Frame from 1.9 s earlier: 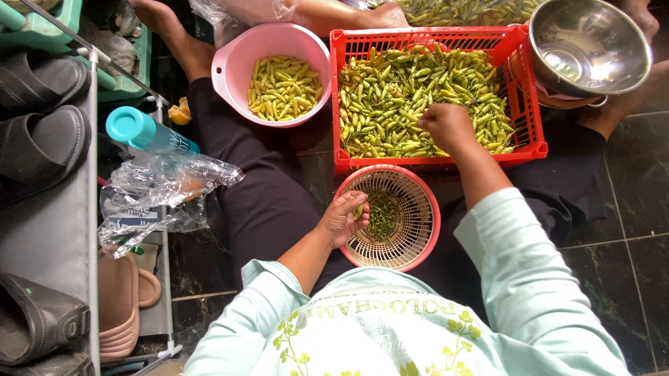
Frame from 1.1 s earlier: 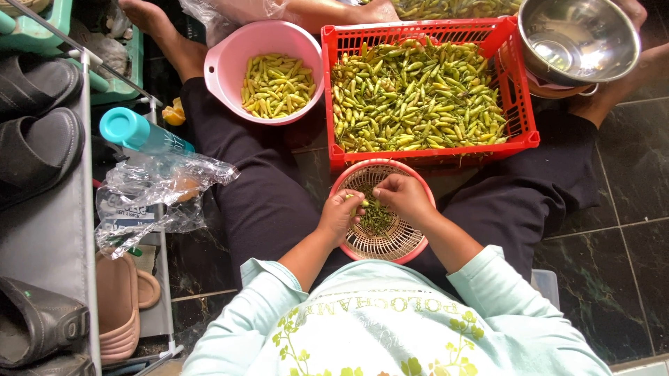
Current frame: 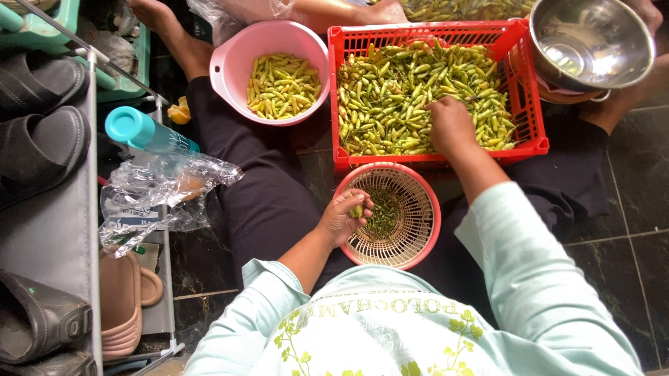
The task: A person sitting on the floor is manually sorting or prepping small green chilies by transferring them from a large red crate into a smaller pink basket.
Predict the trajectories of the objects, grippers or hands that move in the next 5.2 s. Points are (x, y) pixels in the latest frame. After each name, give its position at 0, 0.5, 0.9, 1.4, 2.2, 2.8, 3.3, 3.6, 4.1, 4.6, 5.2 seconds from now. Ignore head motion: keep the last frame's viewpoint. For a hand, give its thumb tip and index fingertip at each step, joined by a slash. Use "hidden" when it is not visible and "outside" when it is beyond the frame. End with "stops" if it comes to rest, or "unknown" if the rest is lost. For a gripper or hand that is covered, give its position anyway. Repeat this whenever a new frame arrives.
left hand: (362, 196)/(366, 194) (361, 193)/(365, 194) (370, 199)/(367, 189) (363, 193)/(362, 197) (365, 199)/(363, 206) (367, 204)/(364, 202) (366, 202)/(367, 205) (369, 204)/(366, 207) (353, 196)/(353, 195) (355, 198)/(355, 194) (375, 223)/(368, 213)
right hand: (435, 117)/(426, 108) (427, 116)/(428, 112) (385, 200)/(382, 204) (372, 208)/(370, 205) (373, 211)/(373, 208) (375, 204)/(375, 205) (380, 204)/(378, 205) (377, 207)/(375, 207) (376, 211)/(373, 208) (364, 236)/(362, 229) (370, 218)/(372, 212)

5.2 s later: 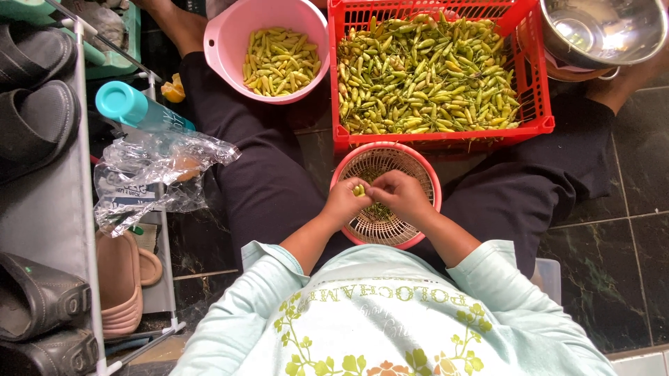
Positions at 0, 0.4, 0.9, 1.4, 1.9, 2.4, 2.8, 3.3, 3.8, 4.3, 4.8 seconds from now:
handful of small green chilies: hidden hidden hidden hidden hidden (363, 173) (372, 195) stops
left hand: (376, 200)/(369, 190) (377, 211)/(374, 200) (251, 29)/(265, 31) (333, 129)/(332, 128) (340, 137)/(332, 131) (351, 152)/(371, 147) (359, 171)/(380, 169) (370, 181)/(376, 175) (373, 184)/(376, 186) (373, 186)/(372, 186) (370, 180)/(374, 181)
right hand: (371, 195)/(374, 189) (383, 185)/(385, 192) (386, 185)/(383, 190) (385, 84)/(394, 66) (380, 92)/(379, 88) (372, 176)/(367, 163) (387, 194)/(382, 189) (381, 185)/(380, 181) (384, 181)/(384, 185) (378, 189)/(381, 179) (391, 188)/(386, 184)

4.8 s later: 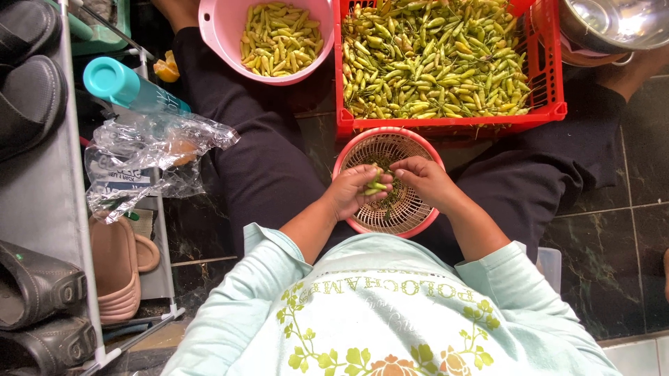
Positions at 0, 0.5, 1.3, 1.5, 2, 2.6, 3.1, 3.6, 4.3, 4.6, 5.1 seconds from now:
handful of small green chilies: (374, 186) (375, 182) (373, 180) (368, 178) (372, 184) (375, 188) (367, 178) (369, 185) (371, 172) (369, 171) (363, 177)
left hand: (376, 168)/(380, 170) (373, 170)/(377, 168) (366, 164)/(375, 166) (365, 167)/(374, 167) (366, 168)/(376, 170) (382, 179)/(384, 178) (364, 168)/(370, 166) (378, 177)/(379, 176) (353, 151)/(385, 158) (355, 152)/(380, 155) (375, 164)/(373, 169)
right hand: (397, 177)/(392, 172) (397, 180)/(396, 176) (382, 176)/(382, 172) (374, 190)/(377, 182) (386, 180)/(380, 173) (395, 165)/(396, 171) (367, 197)/(367, 193) (384, 179)/(388, 178) (370, 184)/(377, 182) (366, 188)/(370, 181) (382, 177)/(380, 177)

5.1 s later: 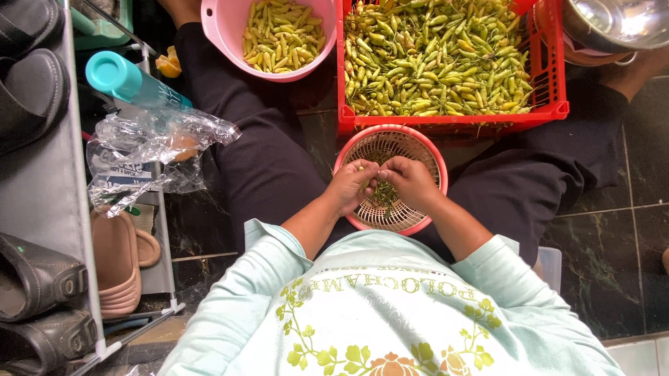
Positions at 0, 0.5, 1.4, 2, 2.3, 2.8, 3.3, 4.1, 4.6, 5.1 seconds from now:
handful of small green chilies: (364, 175) (349, 164) (366, 184) hidden hidden hidden hidden hidden hidden hidden
left hand: (376, 163)/(373, 168) (346, 146)/(355, 140) (367, 159)/(378, 165) (282, 33)/(285, 28) (318, 161)/(316, 157) (339, 154)/(333, 162) (315, 141)/(315, 134) (377, 190)/(374, 178) (377, 181)/(384, 173) (375, 167)/(381, 169)
right hand: (383, 176)/(381, 175) (361, 185)/(366, 181) (378, 177)/(382, 167) (401, 166)/(398, 164) (390, 181)/(391, 175) (384, 183)/(385, 180) (383, 175)/(386, 168) (382, 177)/(385, 179) (419, 144)/(412, 136) (442, 101)/(447, 91)

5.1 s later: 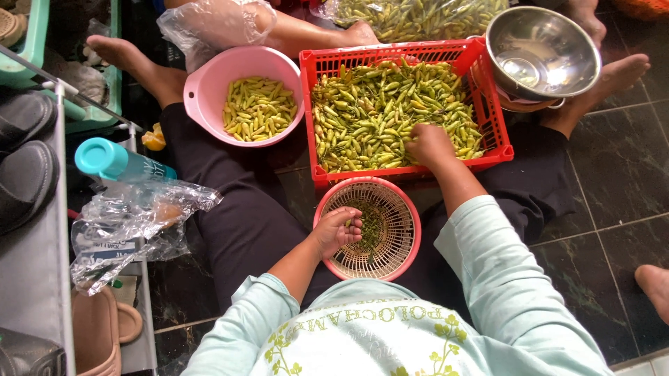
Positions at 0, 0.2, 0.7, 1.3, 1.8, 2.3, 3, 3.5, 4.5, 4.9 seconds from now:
handful of small green chilies: (349, 222) (349, 220) (360, 211) (350, 213) (356, 219) (360, 225) (359, 226) (355, 221) (346, 210) (344, 221)
left hand: (353, 211)/(359, 212) (352, 208)/(360, 206) (355, 207)/(356, 202) (357, 213)/(353, 210) (364, 220)/(362, 218) (363, 227)/(365, 222) (362, 229)/(363, 223) (355, 220)/(358, 215) (351, 207)/(347, 207) (345, 212)/(349, 210)
right hand: (407, 148)/(410, 139) (405, 131)/(413, 127) (365, 214)/(363, 208) (363, 223)/(364, 219) (373, 214)/(372, 214) (368, 224)/(368, 221) (368, 227)/(368, 220) (383, 206)/(382, 203) (360, 219)/(362, 215) (368, 207)/(369, 208)

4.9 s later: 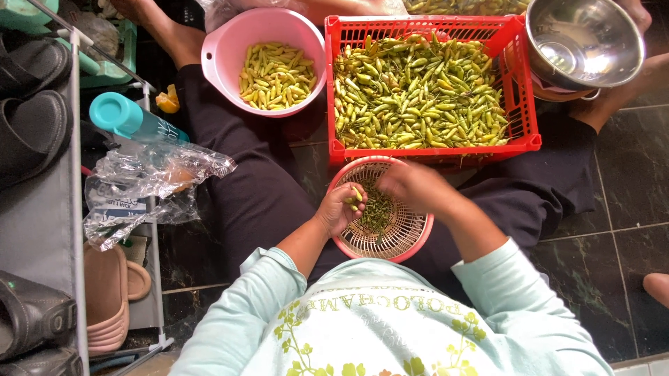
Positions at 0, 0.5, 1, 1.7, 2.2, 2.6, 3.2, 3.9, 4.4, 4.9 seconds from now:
left hand: (356, 190)/(360, 188) (360, 188)/(364, 188) (367, 193)/(364, 191) (359, 189)/(365, 186) (365, 189)/(366, 186) (376, 205)/(373, 199) (362, 196)/(370, 194) (369, 191)/(367, 198) (357, 186)/(368, 190) (365, 189)/(364, 183)
right hand: (382, 186)/(382, 187) (422, 124)/(424, 125) (373, 201)/(380, 199) (415, 134)/(416, 138) (407, 131)/(407, 131) (380, 192)/(383, 197) (414, 122)/(417, 110) (375, 193)/(376, 190) (418, 128)/(427, 124) (379, 163)/(374, 161)

